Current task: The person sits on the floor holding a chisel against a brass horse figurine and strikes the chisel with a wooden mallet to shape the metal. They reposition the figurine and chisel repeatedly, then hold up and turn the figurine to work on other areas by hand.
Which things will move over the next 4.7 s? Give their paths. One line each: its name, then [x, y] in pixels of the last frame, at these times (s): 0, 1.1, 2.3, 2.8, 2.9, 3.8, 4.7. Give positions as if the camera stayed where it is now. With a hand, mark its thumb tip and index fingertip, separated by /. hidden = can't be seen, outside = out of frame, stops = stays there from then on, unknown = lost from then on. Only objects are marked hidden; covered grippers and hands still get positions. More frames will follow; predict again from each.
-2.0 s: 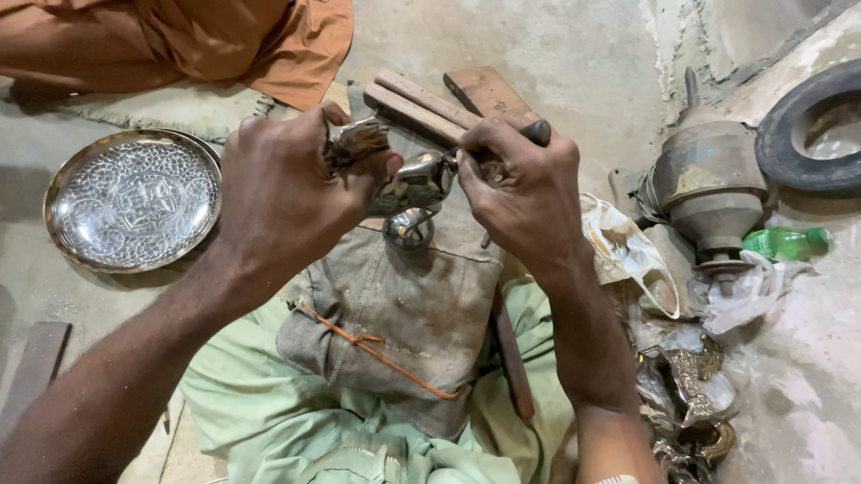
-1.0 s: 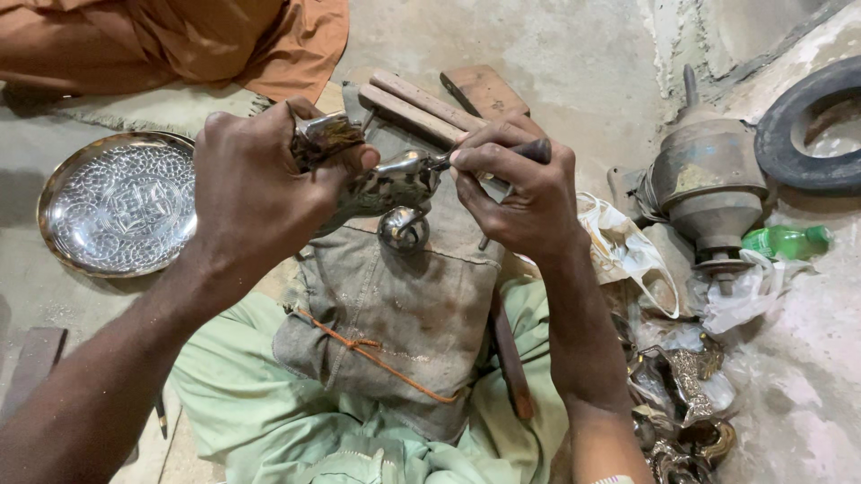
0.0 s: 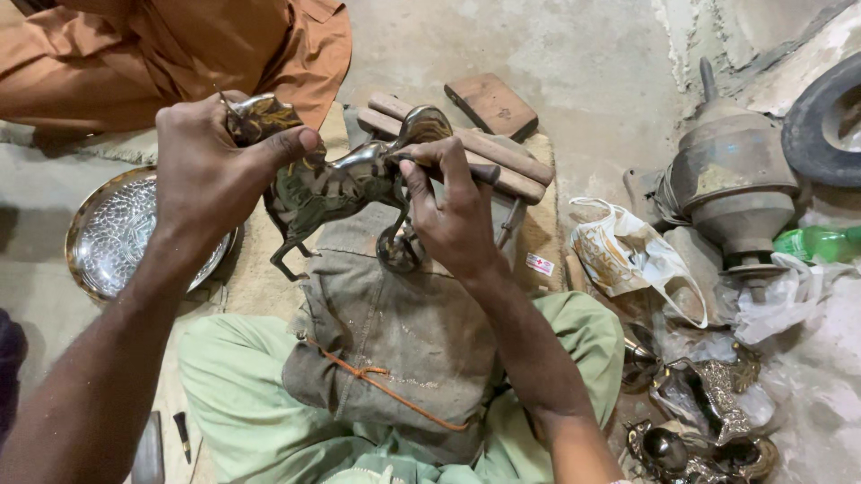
dark brass horse figurine: [334, 184] [326, 185] [317, 182] [314, 180] stops
small dark-handled chisel: [443, 164] [432, 147] [425, 161] [422, 168] [423, 169] [423, 176] [433, 202]
left hand: [318, 133]/[280, 135] [303, 133]/[277, 129] [283, 131]/[257, 135] [276, 132]/[252, 135] [276, 132]/[250, 135] [278, 127]/[253, 129] [279, 119]/[260, 123]
right hand: [403, 164]/[415, 156] [393, 160]/[407, 149] [385, 167]/[401, 159] [374, 165]/[393, 155] [373, 164]/[392, 155] [375, 171]/[392, 164] [386, 191]/[403, 186]

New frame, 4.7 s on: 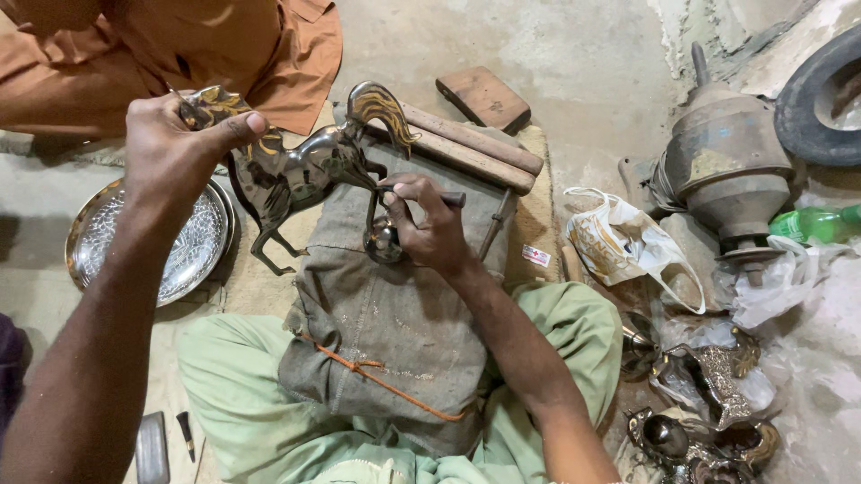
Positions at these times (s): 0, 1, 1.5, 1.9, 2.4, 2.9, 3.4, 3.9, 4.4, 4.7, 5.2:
dark brass horse figurine: [303, 172] [306, 176] [328, 197] [336, 199] [331, 195] [321, 191] [302, 186] [297, 181] stops
small dark-handled chisel: [420, 195] [432, 180] [425, 120] [427, 106] [427, 110] [415, 118] [394, 122] [392, 131] [396, 141] [399, 156] [402, 172]
left hand: [263, 118]/[245, 122] [270, 124]/[251, 129] [311, 143]/[278, 155] [327, 152]/[292, 158] [318, 149]/[285, 154] [298, 140]/[269, 141] [267, 135]/[251, 139] [259, 135]/[241, 136] stops
right hand: [373, 185]/[389, 180] [386, 170]/[409, 157] [385, 140]/[400, 123] [396, 142]/[408, 121] [388, 148]/[406, 128] [381, 150]/[398, 133] [359, 151]/[375, 134] [352, 153]/[366, 137] [353, 153]/[369, 142] [355, 157]/[372, 145] [363, 173]/[378, 165]

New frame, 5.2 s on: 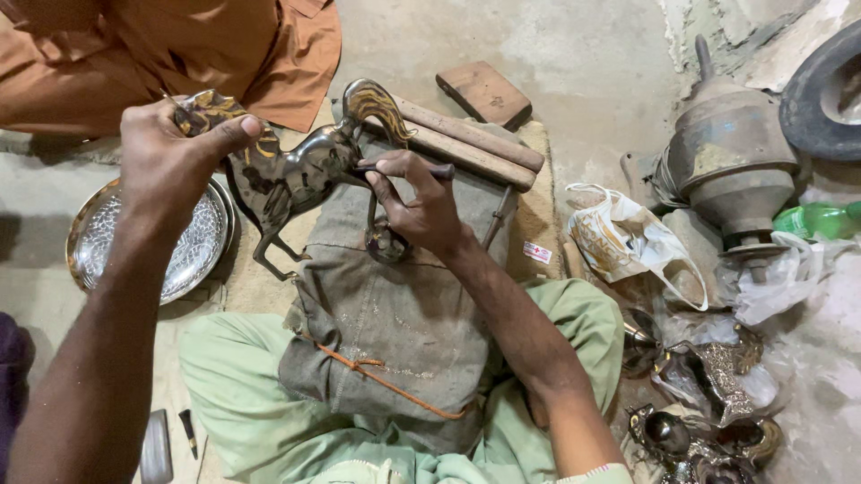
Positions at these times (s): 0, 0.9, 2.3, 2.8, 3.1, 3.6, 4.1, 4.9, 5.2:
dark brass horse figurine: [296, 175] [300, 186] [375, 313] stops
small dark-handled chisel: [401, 169] [409, 186] [512, 300] [477, 264] [472, 264] [471, 269] [471, 272] [469, 274] [472, 279]
left hand: [255, 128]/[237, 130] [265, 155]/[250, 144] [382, 385]/[392, 350] stops
right hand: [362, 170]/[377, 163] [377, 199]/[388, 191] [483, 304]/[497, 293] [448, 265]/[460, 262] [440, 260]/[456, 255] [439, 263]/[454, 264] [437, 279]/[452, 274] [439, 291]/[454, 282] [443, 297]/[455, 284]

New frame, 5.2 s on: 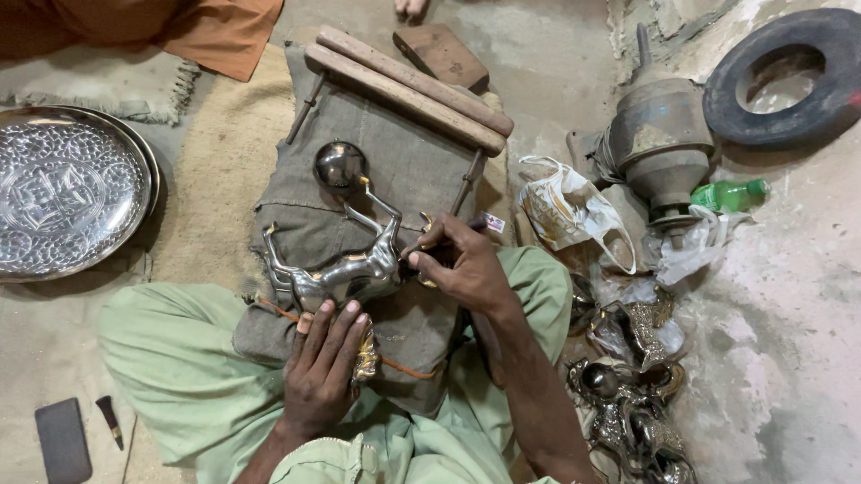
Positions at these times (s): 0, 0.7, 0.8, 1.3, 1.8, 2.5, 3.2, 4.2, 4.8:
dark brass horse figurine: [342, 277] [335, 268] [333, 267] [336, 262] [334, 261] [332, 261] [338, 268] stops
small dark-handled chisel: [443, 241] [459, 252] [453, 254] [447, 234] [447, 233] [446, 243] [438, 232] [432, 220] [438, 229]
left hand: [352, 349]/[361, 317] [366, 341]/[354, 305] [362, 338]/[353, 301] [361, 334]/[349, 299] [360, 332]/[346, 298] [354, 335]/[343, 298] [361, 351]/[359, 313] stops
right hand: [412, 259]/[425, 246] [430, 266]/[442, 256] [421, 266]/[433, 256] [410, 242]/[426, 230] [411, 244]/[426, 234] [412, 258]/[427, 250] [406, 245]/[416, 235] [401, 240]/[418, 232] [410, 250]/[424, 237]

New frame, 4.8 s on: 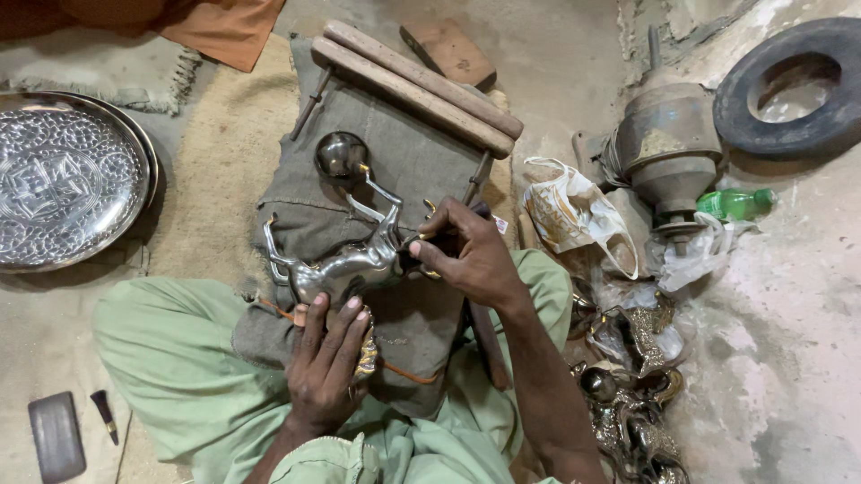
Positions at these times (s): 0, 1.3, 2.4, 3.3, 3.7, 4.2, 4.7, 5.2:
dark brass horse figurine: [340, 270] [346, 248] [344, 244] [315, 259] [304, 255] [289, 255] [312, 237] [312, 232]
small dark-handled chisel: [443, 230] [460, 236] [462, 256] [583, 481] [395, 217] [346, 203] [413, 215] [396, 177]
left hand: [357, 349]/[362, 313] [369, 332]/[369, 294] [361, 336]/[368, 294] [304, 353]/[258, 321] [282, 367]/[255, 334] [265, 334]/[242, 313] [245, 268]/[241, 254] [256, 260]/[245, 242]
right hand: [414, 250]/[429, 238] [426, 236]/[444, 228] [427, 259]/[444, 252] outside [385, 235]/[396, 219] [342, 218]/[352, 200] [386, 222]/[406, 210] [368, 169]/[383, 166]

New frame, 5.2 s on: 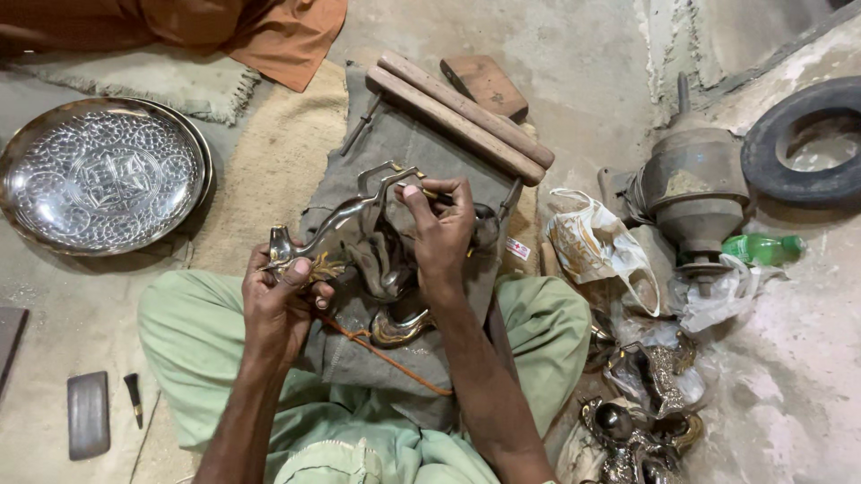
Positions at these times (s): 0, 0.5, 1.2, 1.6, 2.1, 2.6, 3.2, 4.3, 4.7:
small dark-handled chisel: [435, 198] [435, 199] [430, 195] [426, 205] [424, 210] [423, 217] [424, 215] [437, 248] [438, 259]
right hand: [409, 188]/[423, 187] [409, 185]/[426, 186] [394, 196]/[411, 191] [392, 207]/[410, 202] [395, 214]/[413, 209] [395, 218]/[411, 214] [397, 231]/[411, 221] [409, 258]/[421, 254] [411, 268]/[424, 262]

